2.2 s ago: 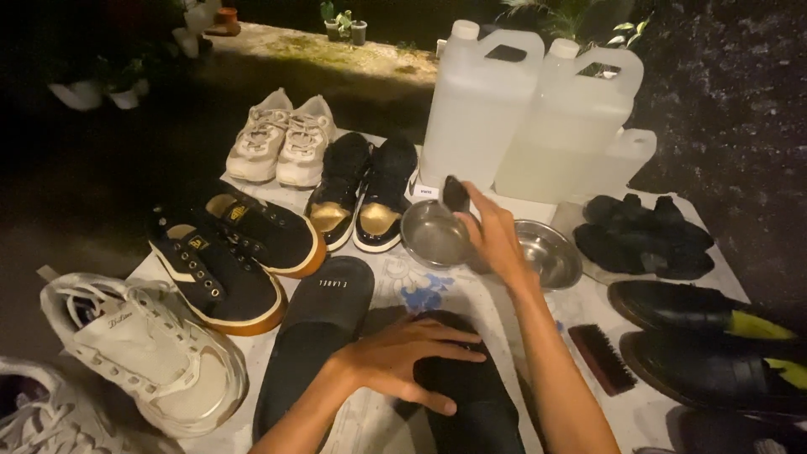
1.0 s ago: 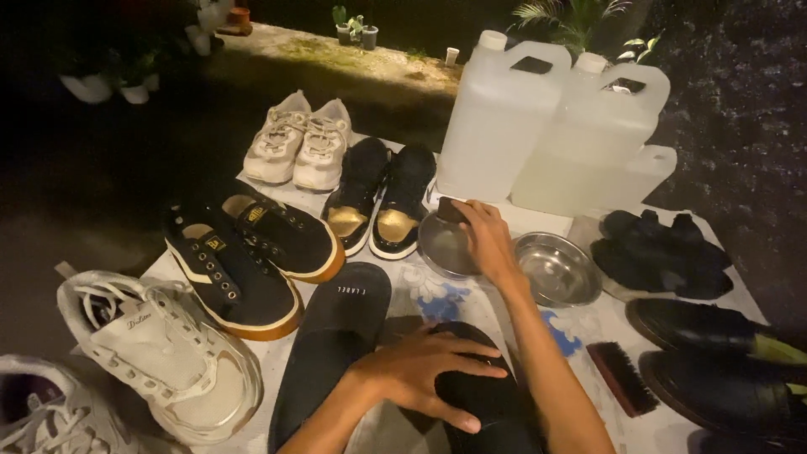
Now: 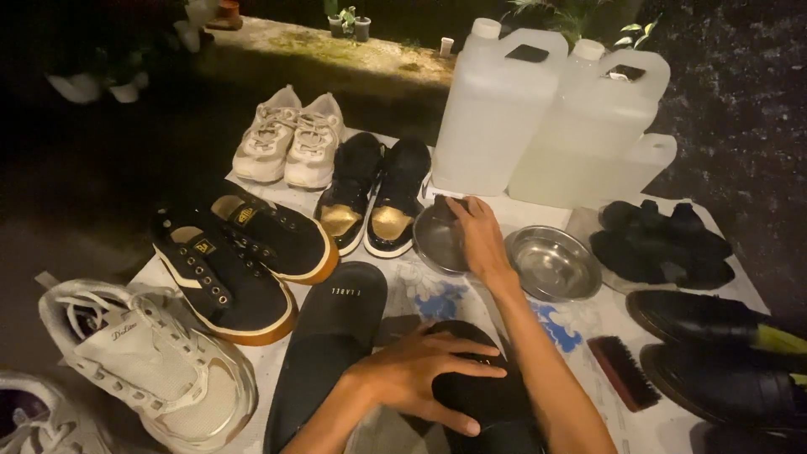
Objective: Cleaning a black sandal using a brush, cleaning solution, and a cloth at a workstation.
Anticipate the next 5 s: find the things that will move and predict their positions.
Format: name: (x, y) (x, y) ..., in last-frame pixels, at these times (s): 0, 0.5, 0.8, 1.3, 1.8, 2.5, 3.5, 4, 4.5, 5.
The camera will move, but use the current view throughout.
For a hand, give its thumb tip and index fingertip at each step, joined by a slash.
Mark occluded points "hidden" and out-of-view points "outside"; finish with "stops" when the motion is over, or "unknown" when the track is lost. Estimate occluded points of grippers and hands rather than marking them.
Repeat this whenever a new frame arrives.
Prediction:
dark-handled brush with white bristles: (448, 211) (446, 211) (448, 212) (448, 211) (469, 197) (473, 196) (477, 190) (477, 194) (486, 180) (484, 183)
right hand: (465, 222)/(450, 196) (476, 232)/(449, 196) (479, 237)/(450, 197) (482, 239)/(451, 199) (463, 219)/(485, 173) (467, 214)/(477, 185) (471, 210)/(481, 170) (470, 210)/(481, 170) (477, 198)/(488, 168) (477, 201)/(482, 169)

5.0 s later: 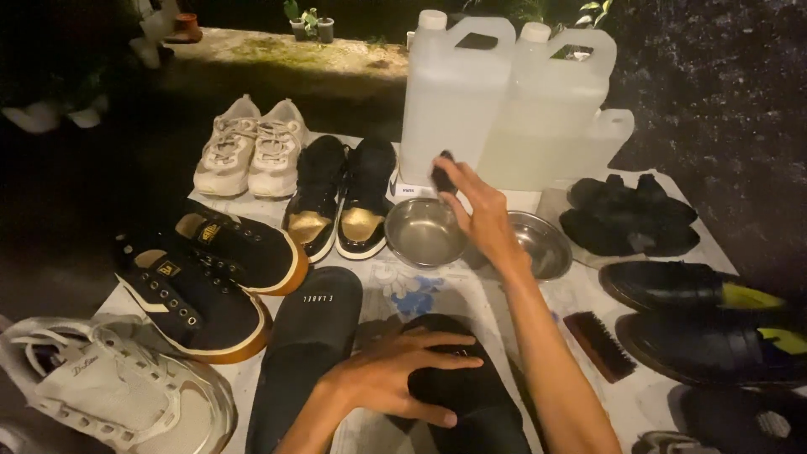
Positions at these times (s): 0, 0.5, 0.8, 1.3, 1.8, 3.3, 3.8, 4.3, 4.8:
dark-handled brush with white bristles: (443, 175) (434, 192) (431, 197) (427, 204) (423, 200) (434, 179) (434, 170) (433, 189) (426, 182)
right hand: (439, 194)/(438, 161) (429, 210)/(423, 176) (430, 213)/(423, 179) (431, 217)/(422, 182) (423, 218)/(412, 186) (442, 171)/(422, 172) (439, 190)/(432, 155) (429, 175)/(419, 204) (449, 205)/(415, 174)

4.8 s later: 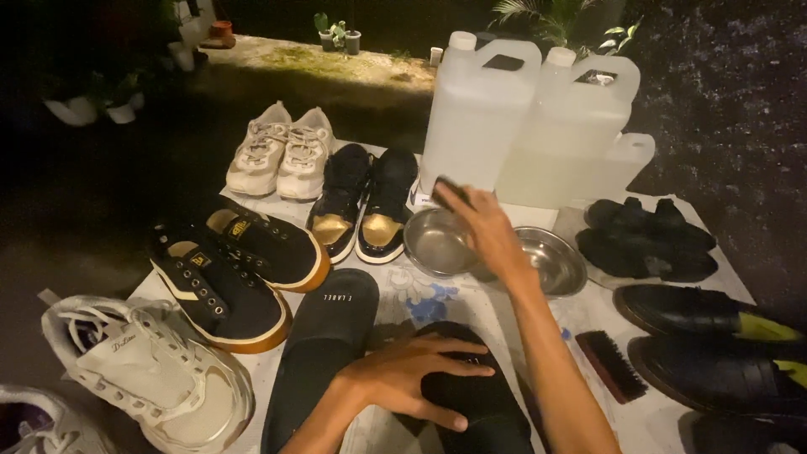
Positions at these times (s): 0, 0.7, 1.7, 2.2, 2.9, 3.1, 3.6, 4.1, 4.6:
dark-handled brush with white bristles: (450, 195) (452, 210) (545, 253) (538, 257) (557, 233) (561, 226) (575, 216) stops
right hand: (470, 219)/(440, 187) (461, 229)/(449, 206) (546, 269)/(545, 245) (540, 274)/(537, 250) (553, 249)/(558, 217) (553, 244)/(565, 205) (569, 230)/(579, 205) (568, 233)/(584, 201) (565, 234)/(580, 198)

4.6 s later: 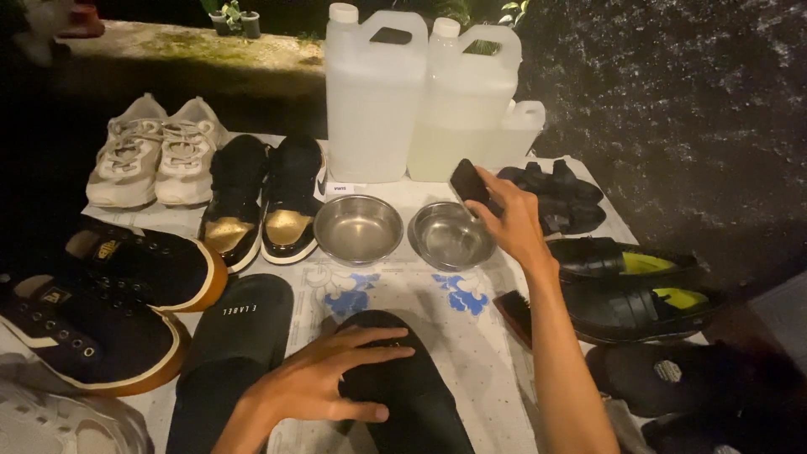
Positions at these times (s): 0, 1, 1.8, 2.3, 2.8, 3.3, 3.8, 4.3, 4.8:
dark-handled brush with white bristles: (469, 185) (467, 190) (469, 188) (468, 189) (452, 198) (457, 203) (461, 185) (466, 178) (458, 187)
right hand: (467, 204)/(477, 167) (464, 204)/(461, 169) (465, 202)/(461, 169) (465, 204)/(462, 170) (454, 213)/(453, 181) (462, 221)/(459, 187) (458, 202)/(466, 160) (464, 195)/(463, 161) (457, 203)/(449, 171)

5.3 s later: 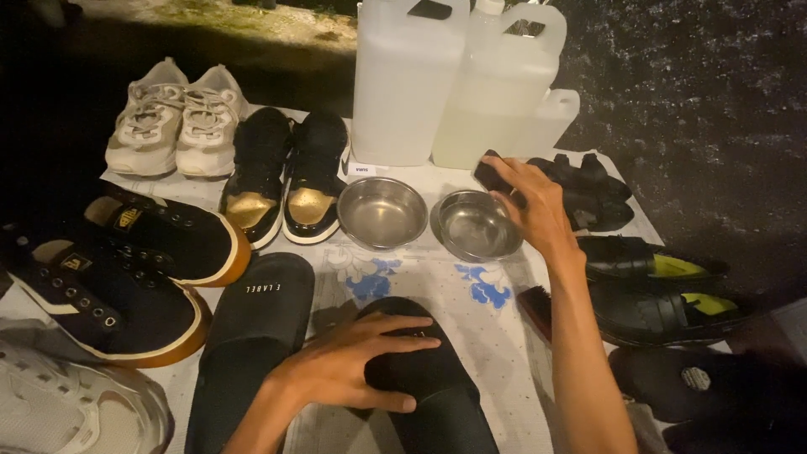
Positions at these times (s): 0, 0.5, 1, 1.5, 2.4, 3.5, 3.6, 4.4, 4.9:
dark-handled brush with white bristles: (493, 177) (481, 193) (480, 187) (473, 194) (466, 197) (496, 174) (484, 201) (493, 177) (498, 168)
right hand: (489, 193)/(485, 157) (484, 211)/(483, 176) (515, 211)/(486, 174) (491, 211)/(477, 182) (489, 220)/(469, 184) (497, 190)/(494, 155) (488, 214)/(473, 181) (491, 185)/(485, 163) (504, 201)/(492, 156)

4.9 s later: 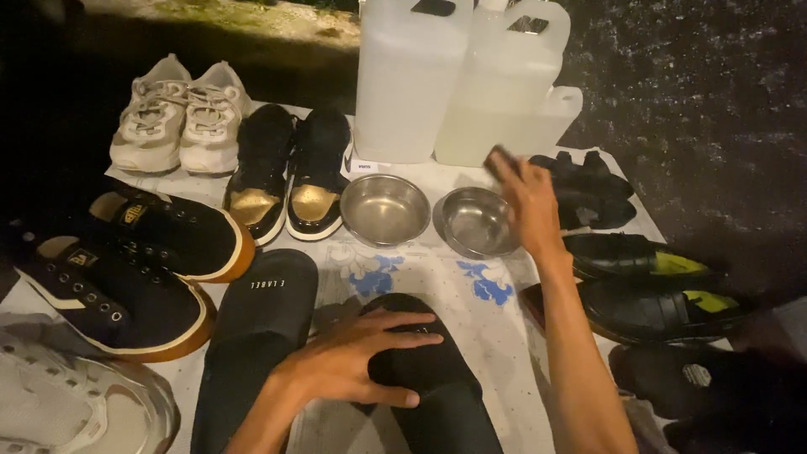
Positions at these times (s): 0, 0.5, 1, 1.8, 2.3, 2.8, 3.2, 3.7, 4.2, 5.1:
dark-handled brush with white bristles: (501, 166) (507, 162) (509, 164) (502, 179) (503, 168) (497, 171) (494, 177) (498, 172) (491, 176) (490, 179)

